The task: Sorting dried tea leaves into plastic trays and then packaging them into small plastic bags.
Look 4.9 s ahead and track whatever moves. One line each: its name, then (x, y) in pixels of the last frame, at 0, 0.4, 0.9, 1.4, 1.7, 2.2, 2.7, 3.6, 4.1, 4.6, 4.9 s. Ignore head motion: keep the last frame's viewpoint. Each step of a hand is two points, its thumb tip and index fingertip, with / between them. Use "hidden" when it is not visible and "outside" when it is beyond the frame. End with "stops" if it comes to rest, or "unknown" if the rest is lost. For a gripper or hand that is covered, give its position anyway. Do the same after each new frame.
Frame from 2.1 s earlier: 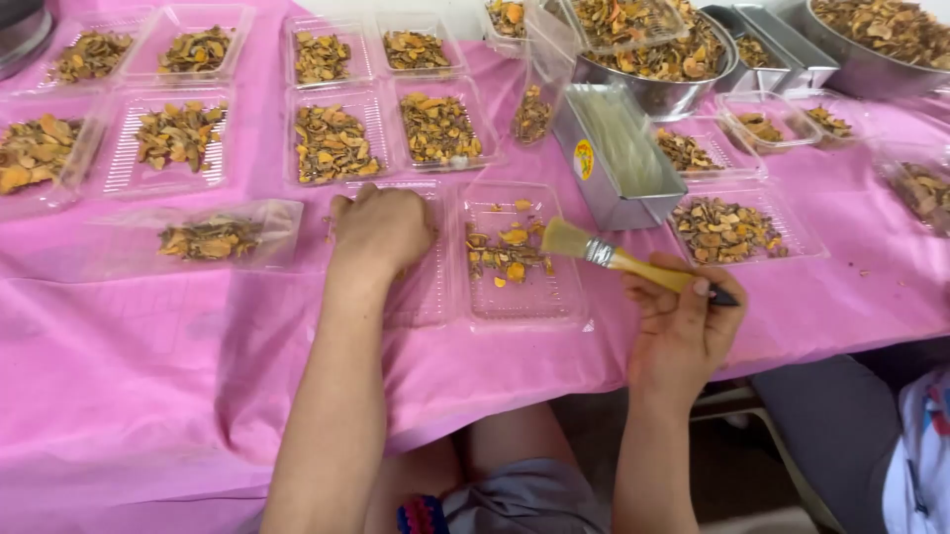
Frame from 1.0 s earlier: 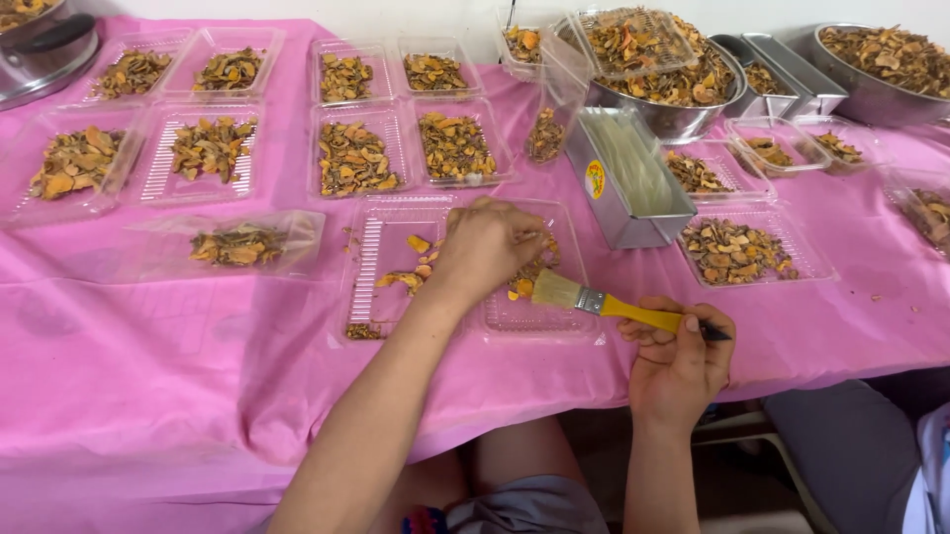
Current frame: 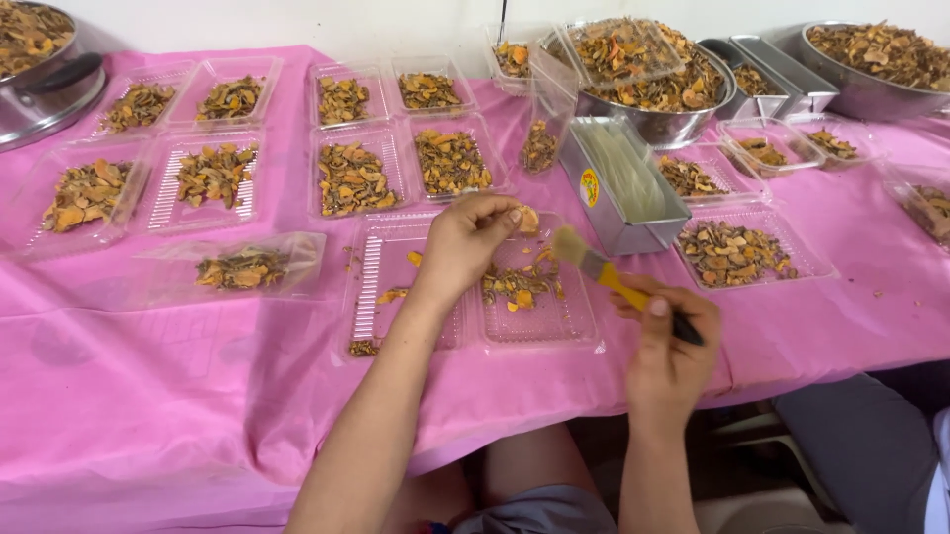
yellow-handled paintbrush: (619, 283) (607, 292) (601, 285) (603, 285) (636, 294) (633, 295) (606, 297) (585, 275) (610, 288) stops
dried orange slice: (525, 220) (532, 224) (531, 235) (493, 200) hidden hidden hidden hidden hidden hidden hidden
dried orange slice: hidden hidden hidden hidden hidden hidden (525, 257) (488, 213) hidden hidden hidden
left hand: (517, 217)/(522, 206) (526, 227)/(546, 214) (521, 236)/(532, 218) (485, 202)/(495, 182) (438, 251)/(432, 241) (511, 276)/(510, 269) (515, 257)/(509, 249) (475, 211)/(474, 205) (491, 277)/(487, 258) (503, 259)/(501, 254) (509, 257)/(510, 247)
right hand: (659, 302)/(662, 294) (665, 322)/(664, 310) (643, 334)/(651, 315) (646, 301)/(644, 295) (708, 307)/(696, 307) (702, 311)/(694, 309) (654, 322)/(652, 316) (614, 284)/(615, 278) (677, 292)/(665, 295) (672, 297)/(662, 297) (671, 298)/(664, 296)

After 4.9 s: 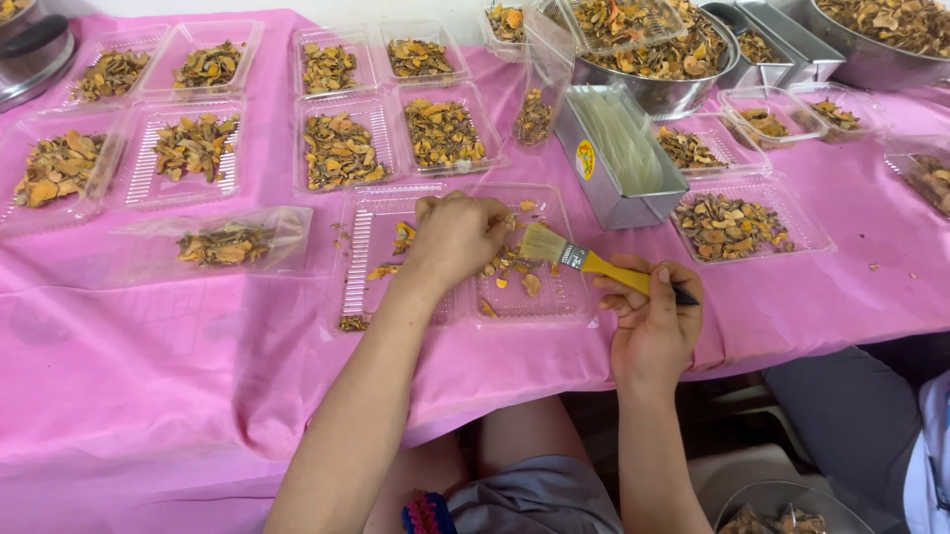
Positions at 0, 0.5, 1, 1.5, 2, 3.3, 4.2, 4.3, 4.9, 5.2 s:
yellow-handled paintbrush: (606, 267) (629, 246) (602, 263) (632, 268) (631, 271) (623, 268) (615, 272) (613, 274) (587, 279) (588, 280)
left hand: (502, 231)/(504, 221) (505, 186)/(513, 179) (511, 206)/(523, 195) (468, 254)/(463, 225) (486, 267)/(482, 266) (467, 204)/(474, 182) (517, 264)/(509, 266) (513, 248)/(504, 251) (498, 203)/(510, 197) (504, 194)/(520, 188)
right hand: (667, 272)/(659, 270) (691, 273)/(685, 262) (659, 287)/(660, 277) (701, 280)/(689, 280) (701, 280)/(688, 278) (680, 291)/(676, 282) (672, 286)/(662, 280) (665, 298)/(658, 288) (617, 303)/(611, 295) (667, 306)/(653, 296)

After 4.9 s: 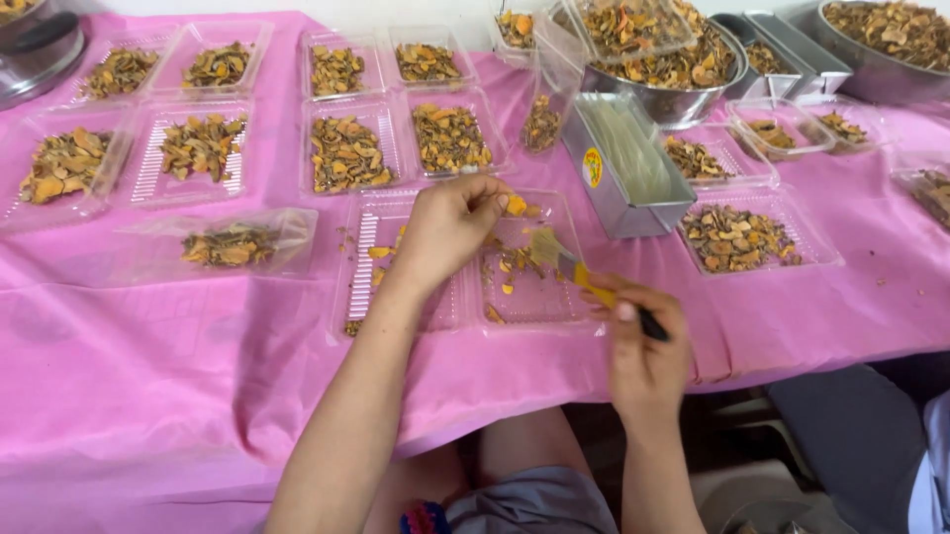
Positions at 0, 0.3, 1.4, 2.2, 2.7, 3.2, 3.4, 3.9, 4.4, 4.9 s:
yellow-handled paintbrush: (592, 283) (594, 284) (607, 274) (583, 276) (607, 265) (584, 273) (600, 266) (595, 271) (617, 269) (619, 272)
dried orange slice: hidden hidden hidden hidden hidden hidden (502, 220) (518, 205) hidden hidden
left hand: (503, 204)/(515, 198) (509, 195)/(526, 189) (507, 237)/(504, 236) (504, 191)/(513, 188) (491, 247)/(493, 239) (482, 238)/(479, 237) (494, 238)/(500, 230) (518, 212)/(526, 148) (423, 192)/(439, 173) (518, 258)/(523, 253)
right hand: (623, 308)/(617, 300) (674, 312)/(659, 302) (660, 293)/(651, 283) (618, 295)/(614, 288) (665, 279)/(656, 273) (639, 281)/(631, 274) (656, 290)/(648, 279) (636, 296)/(632, 288) (662, 290)/(655, 281) (681, 287)/(669, 282)

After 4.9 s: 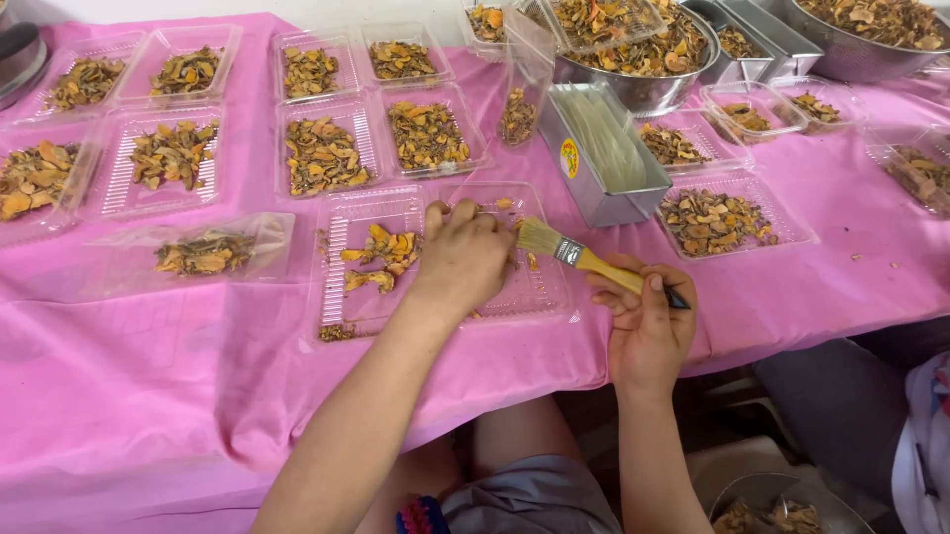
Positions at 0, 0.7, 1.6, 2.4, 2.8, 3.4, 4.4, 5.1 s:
yellow-handled paintbrush: (598, 264) (608, 265) (606, 264) (568, 261) (551, 269) (605, 257) (606, 261) (601, 269)
left hand: (500, 255)/(505, 249) (515, 249)/(484, 259) (489, 210)/(494, 208) (486, 210)/(479, 215) (491, 218)/(495, 206) (367, 231)/(375, 231) (476, 238)/(484, 233) (478, 239)/(482, 238)
right hand: (659, 276)/(648, 272) (663, 283)/(659, 275) (651, 288)/(650, 280) (614, 311)/(614, 291) (593, 305)/(592, 295) (675, 267)/(660, 265) (671, 271)/(657, 267) (657, 279)/(648, 274)

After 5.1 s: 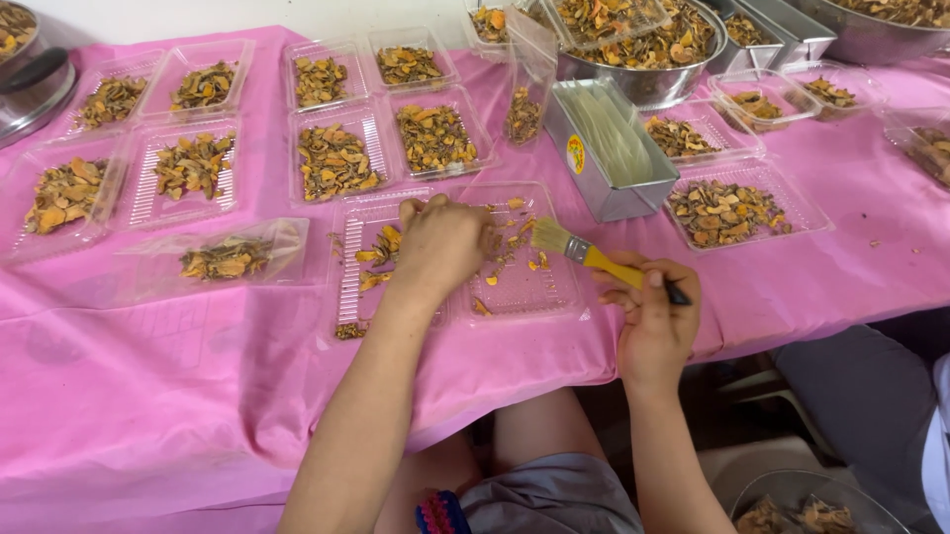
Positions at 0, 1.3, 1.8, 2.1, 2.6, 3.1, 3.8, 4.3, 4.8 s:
yellow-handled paintbrush: (606, 263) (617, 243) (627, 246) (624, 246) (623, 245) (625, 244) (608, 238) (570, 222) (602, 249)
clear hinged plastic tray: (457, 260) (457, 260) (430, 262) (439, 258) stops
dried orange slice: hidden hidden hidden hidden hidden hidden (499, 185) (479, 170) hidden
left hand: (484, 237)/(488, 236) (395, 226)/(393, 225) (453, 259)/(441, 221) (498, 209)/(493, 192) (505, 192)/(503, 199) (517, 217)/(510, 218) (502, 186)/(508, 179) (482, 169)/(489, 158) (386, 214)/(386, 193)
right hand: (662, 272)/(653, 266) (683, 253)/(670, 253) (690, 259)/(679, 258) (687, 257)/(677, 256) (682, 251)/(672, 250) (685, 252)/(672, 252) (661, 253)/(654, 249) (629, 256)/(618, 243) (661, 256)/(650, 256)

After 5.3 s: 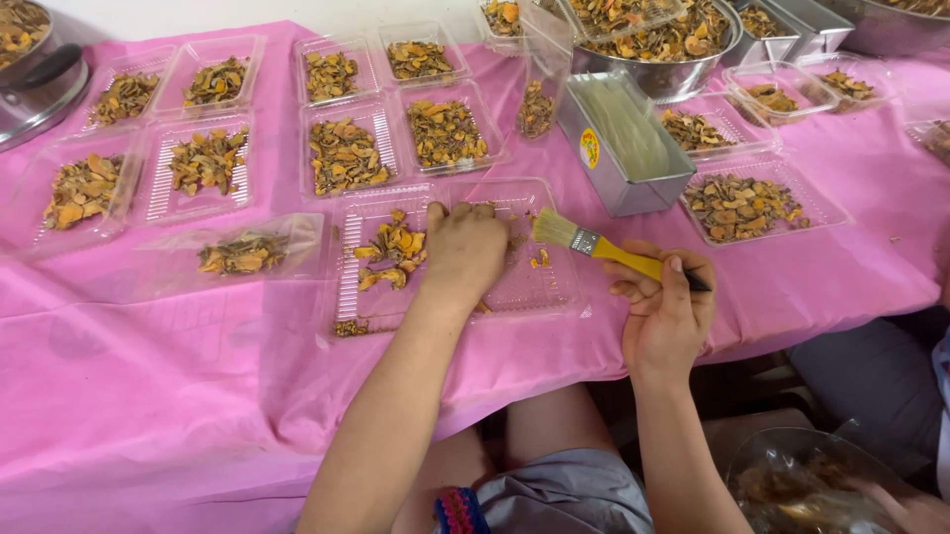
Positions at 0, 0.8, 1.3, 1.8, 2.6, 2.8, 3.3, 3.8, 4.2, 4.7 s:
yellow-handled paintbrush: (616, 254) (612, 256) (600, 264) (594, 257) (593, 258) (596, 261) (595, 261) (569, 274) (558, 279) (582, 265)
left hand: (496, 237)/(498, 241) (508, 234)/(501, 230) (513, 230)/(524, 204) (508, 216)/(514, 170) (496, 285)/(487, 272) (491, 270)/(487, 267) (499, 259)/(506, 256) (492, 223)/(502, 167) (495, 213)/(494, 159) (490, 207)/(492, 160)
right hand: (678, 260)/(669, 255) (676, 265)/(665, 260) (664, 276)/(651, 268) (652, 284)/(639, 273) (652, 276)/(640, 267) (654, 276)/(641, 268) (651, 276)/(640, 269) (616, 307)/(609, 295) (588, 301)/(585, 297) (631, 312)/(622, 297)

